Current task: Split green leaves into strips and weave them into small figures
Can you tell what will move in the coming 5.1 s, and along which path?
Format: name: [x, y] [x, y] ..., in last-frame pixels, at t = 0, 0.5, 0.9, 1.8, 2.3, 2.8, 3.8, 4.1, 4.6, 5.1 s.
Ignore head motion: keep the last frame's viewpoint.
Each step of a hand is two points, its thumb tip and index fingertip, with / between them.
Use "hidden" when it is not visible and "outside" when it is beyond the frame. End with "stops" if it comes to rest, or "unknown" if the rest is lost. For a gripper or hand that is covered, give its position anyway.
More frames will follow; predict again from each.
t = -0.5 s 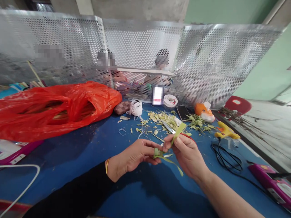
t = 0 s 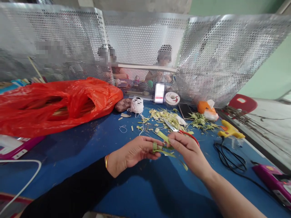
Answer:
woven green leaf strips: [157, 147] [157, 146] [160, 146] [158, 142] [158, 144] [160, 145] [160, 145] [160, 147] [159, 148] [163, 148]
left hand: [161, 148]/[163, 145] [157, 145]/[162, 145] [163, 146]/[166, 146] [161, 143]/[164, 141] [161, 146]/[165, 143] [161, 148]/[164, 144] [159, 147]/[161, 141] [159, 149]/[160, 143] [163, 142]/[166, 147] [164, 143]/[168, 148]
right hand: [168, 139]/[170, 149] [167, 145]/[171, 155] [165, 142]/[166, 148] [168, 140]/[167, 139] [167, 144]/[171, 146] [165, 145]/[165, 141] [165, 144]/[166, 144] [163, 146]/[166, 147] [162, 144]/[164, 148] [167, 135]/[168, 143]

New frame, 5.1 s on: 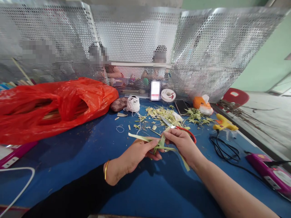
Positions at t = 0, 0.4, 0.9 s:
woven green leaf strips: [160, 145] [161, 145] [151, 131]
left hand: [161, 140]/[165, 144] [160, 140]/[165, 145] [148, 129]/[154, 131]
right hand: [163, 132]/[165, 140] [166, 127]/[168, 136] [148, 149]/[152, 153]

